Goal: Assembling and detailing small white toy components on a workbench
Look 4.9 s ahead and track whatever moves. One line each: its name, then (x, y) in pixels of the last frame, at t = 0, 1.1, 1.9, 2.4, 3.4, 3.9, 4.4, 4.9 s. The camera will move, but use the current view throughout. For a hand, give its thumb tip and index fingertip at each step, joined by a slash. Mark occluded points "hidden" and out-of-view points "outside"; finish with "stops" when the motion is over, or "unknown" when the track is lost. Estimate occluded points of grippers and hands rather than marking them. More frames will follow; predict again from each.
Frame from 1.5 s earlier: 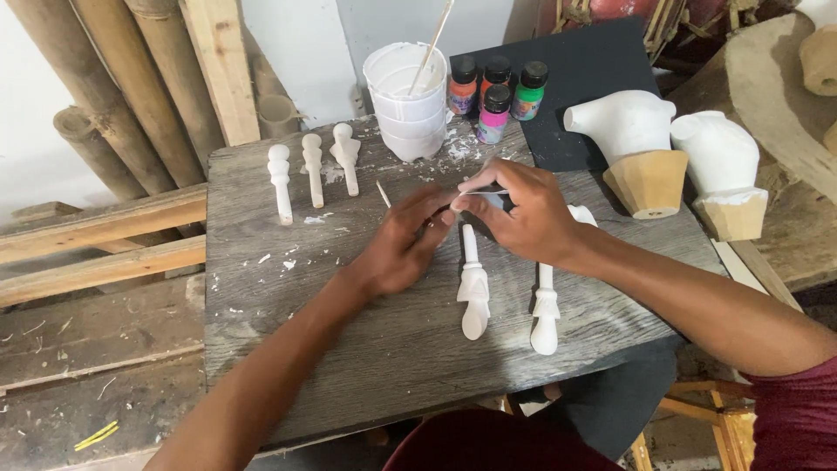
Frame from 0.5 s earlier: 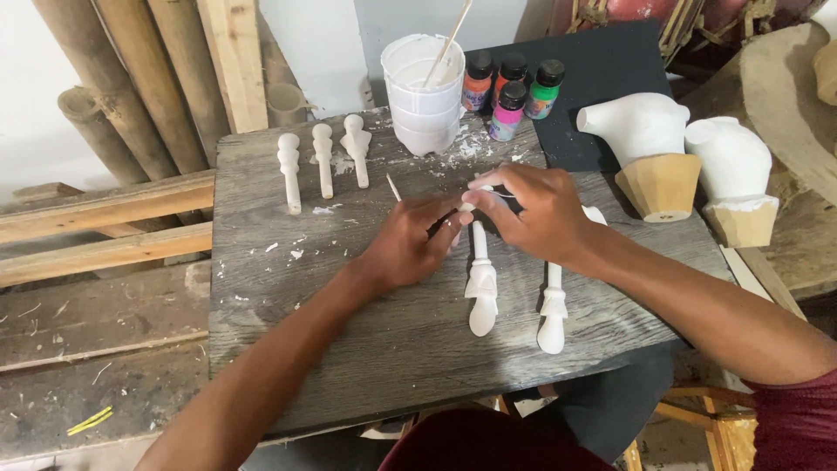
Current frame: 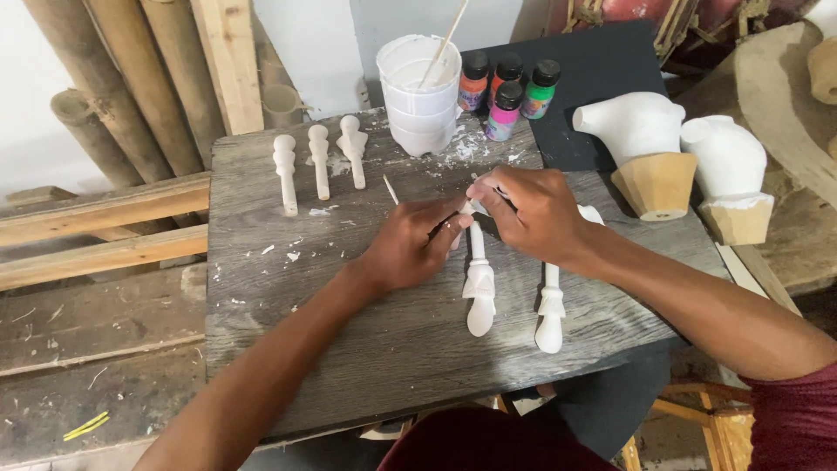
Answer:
small white carved toy limb: (467, 208) (462, 194) (460, 193) (449, 192) (465, 202) stops
folded gray sandpaper: (489, 198) (515, 160) (506, 166) (501, 178) (496, 187) (494, 196) (498, 186) (491, 202)
left hand: (463, 216)/(476, 201) (456, 208)/(466, 191) (455, 210)/(462, 184) (453, 201)/(453, 177) (466, 212)/(461, 200) (464, 211)/(460, 201) (467, 213)/(467, 199) (461, 205)/(467, 193)
right hand: (476, 185)/(483, 198) (509, 140)/(497, 168) (497, 147)/(497, 187) (473, 177)/(467, 188) (477, 170)/(475, 193) (463, 189)/(475, 195) (478, 177)/(486, 203) (463, 196)/(467, 185)

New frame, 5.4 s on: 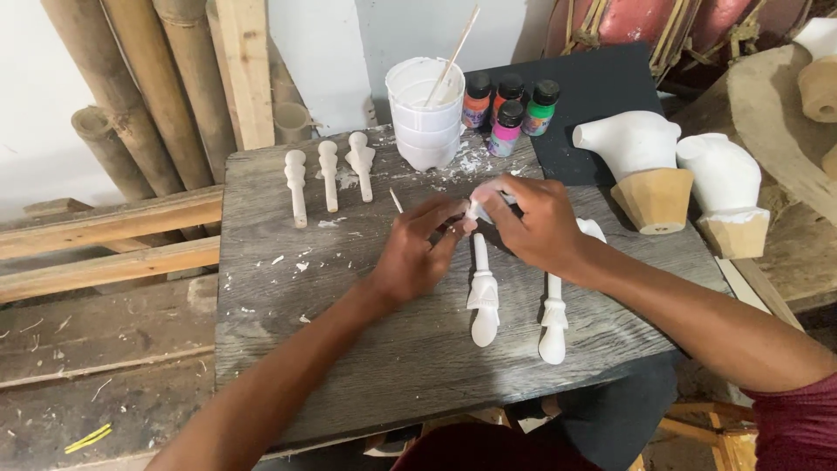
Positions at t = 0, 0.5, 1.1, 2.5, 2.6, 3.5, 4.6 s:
left hand: (469, 219)/(470, 204) (472, 223)/(475, 210) (471, 220)/(474, 203) (466, 225)/(471, 208) (468, 225)/(472, 205) (464, 222)/(475, 205) (453, 209)/(468, 206)
right hand: (482, 189)/(477, 194) (471, 199)/(479, 200) (482, 178)/(491, 213) (479, 183)/(479, 198) (482, 181)/(474, 195) (470, 201)/(474, 196) (470, 196)/(468, 183)

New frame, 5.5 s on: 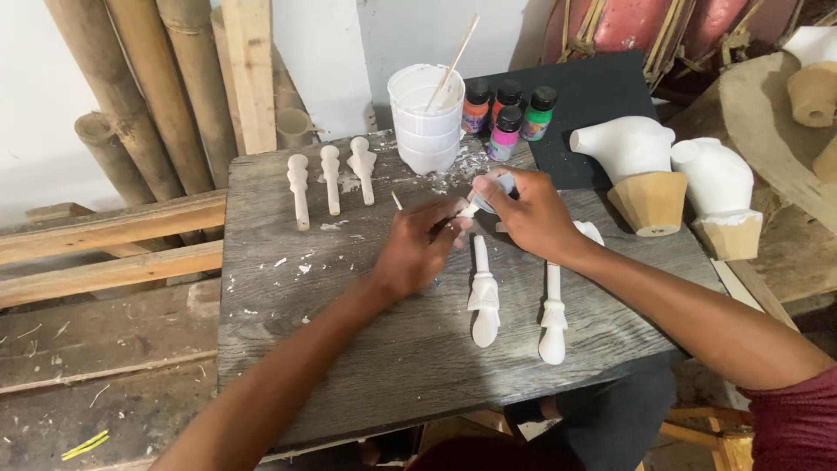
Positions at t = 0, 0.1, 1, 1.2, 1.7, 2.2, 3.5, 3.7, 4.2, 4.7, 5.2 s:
small white carved toy limb: (467, 212) (461, 213) (470, 215) (468, 220) (471, 220) (474, 218) (457, 214) (450, 220) (449, 218) (439, 205) (437, 214)
folded gray sandpaper: (493, 190) (489, 198) (499, 193) (494, 206) (497, 203) (502, 186) (509, 193) (505, 186) (501, 174) (500, 179) (481, 217)
left hand: (462, 220)/(470, 203) (459, 218)/(464, 200) (468, 226)/(462, 224) (469, 224)/(467, 221) (468, 229)/(461, 227) (470, 224)/(469, 222) (459, 219)/(468, 199) (459, 225)/(458, 206) (462, 217)/(459, 210) (442, 207)/(450, 194) (464, 214)/(448, 216)
right hand: (479, 180)/(472, 202) (477, 195)/(471, 205) (481, 185)/(487, 220) (479, 183)/(480, 217) (470, 193)/(483, 213) (481, 173)/(487, 199) (472, 197)/(499, 200) (496, 185)/(491, 180) (503, 174)/(504, 164) (508, 169)/(514, 167) (474, 213)/(475, 207)

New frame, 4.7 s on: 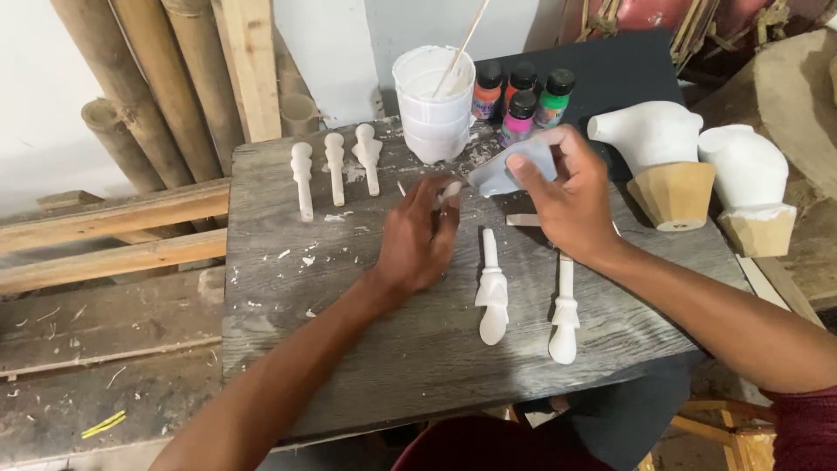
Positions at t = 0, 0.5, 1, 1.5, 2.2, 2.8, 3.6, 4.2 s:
small white carved toy limb: (445, 196) (443, 206) (452, 198) (459, 210) (468, 214) (454, 214) (463, 210) (468, 215)
folded gray sandpaper: (510, 169) (489, 210) (507, 178) (495, 194) (508, 191) (500, 197) (496, 196) (508, 190)
left hand: (448, 199)/(456, 185) (471, 206)/(455, 208) (453, 200)/(468, 180) (474, 211)/(466, 201) (481, 216)/(471, 211) (470, 209)/(463, 199) (471, 211)/(461, 209) (477, 218)/(467, 216)
right hand: (519, 159)/(526, 156) (482, 206)/(482, 199) (504, 187)/(498, 174) (478, 202)/(481, 176) (489, 185)/(485, 193) (480, 195)/(481, 198) (484, 183)/(473, 185) (493, 180)/(488, 195)

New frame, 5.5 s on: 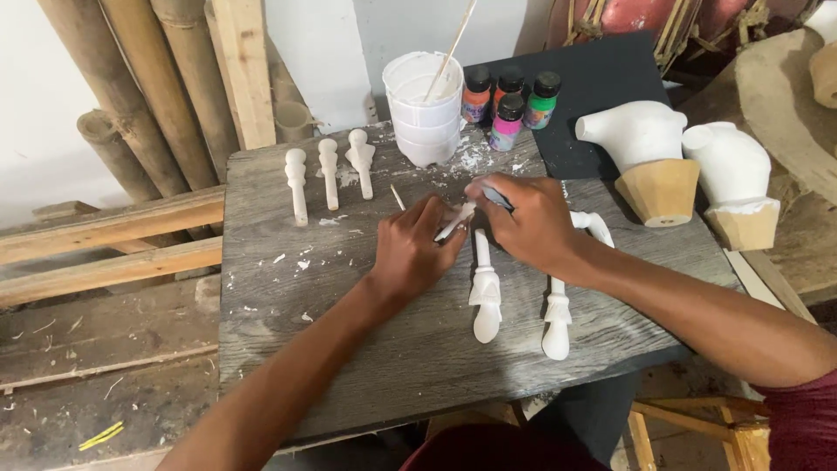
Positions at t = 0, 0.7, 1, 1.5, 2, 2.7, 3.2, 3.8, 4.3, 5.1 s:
small white carved toy limb: (456, 221) (458, 224) (462, 220) (461, 213) (460, 210) (456, 213) (456, 210) (455, 204) (448, 199) (459, 208)
left hand: (462, 217)/(448, 224) (466, 218)/(448, 223) (470, 221)/(453, 221) (471, 217)/(454, 218) (467, 219)/(453, 221) (462, 217)/(452, 215) (460, 213)/(447, 217) (455, 209)/(446, 211) (445, 206)/(447, 196) (448, 217)/(452, 207)
right hand: (477, 189)/(470, 190) (466, 197)/(473, 212) (471, 188)/(478, 213) (479, 180)/(489, 201) (477, 186)/(470, 183) (474, 184)/(481, 208) (476, 187)/(476, 192) (477, 180)/(472, 207) (464, 190)/(452, 199) (468, 189)/(475, 223)

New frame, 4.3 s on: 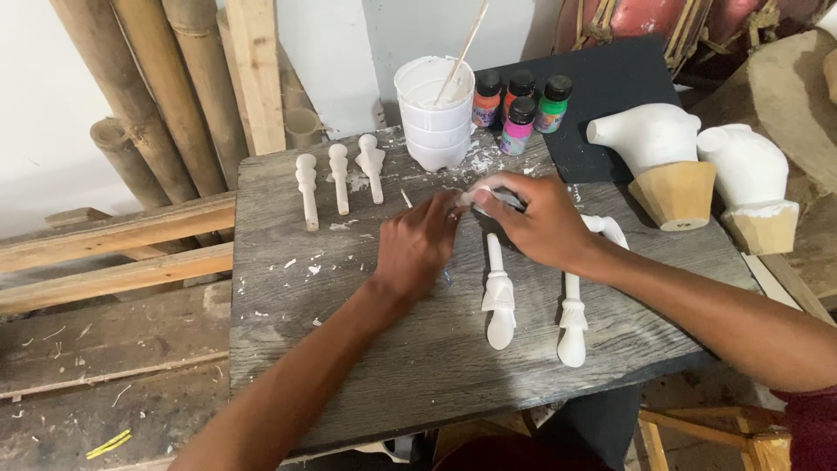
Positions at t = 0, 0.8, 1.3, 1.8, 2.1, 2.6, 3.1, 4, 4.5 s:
small white carved toy limb: (462, 201) (472, 211) (479, 211) (481, 214) (478, 220) (479, 208) (470, 200) (485, 202) (485, 206)
folded gray sandpaper: (501, 198) (512, 192) (518, 188) (520, 190) (514, 197) (518, 188) (524, 189) (511, 190) (504, 204)
left hand: (458, 209)/(461, 198) (461, 220)/(465, 210) (471, 222)/(465, 215) (478, 226)/(466, 225) (481, 228)/(471, 227) (481, 222)/(473, 218) (472, 206)/(473, 192) (479, 214)/(479, 211) (480, 217)/(481, 214)
right hand: (479, 192)/(467, 201) (484, 191)/(490, 225) (497, 180)/(500, 222) (499, 183)/(489, 210) (486, 189)/(486, 213) (499, 176)/(499, 220) (487, 192)/(487, 196) (497, 186)/(498, 172) (483, 204)/(488, 179)

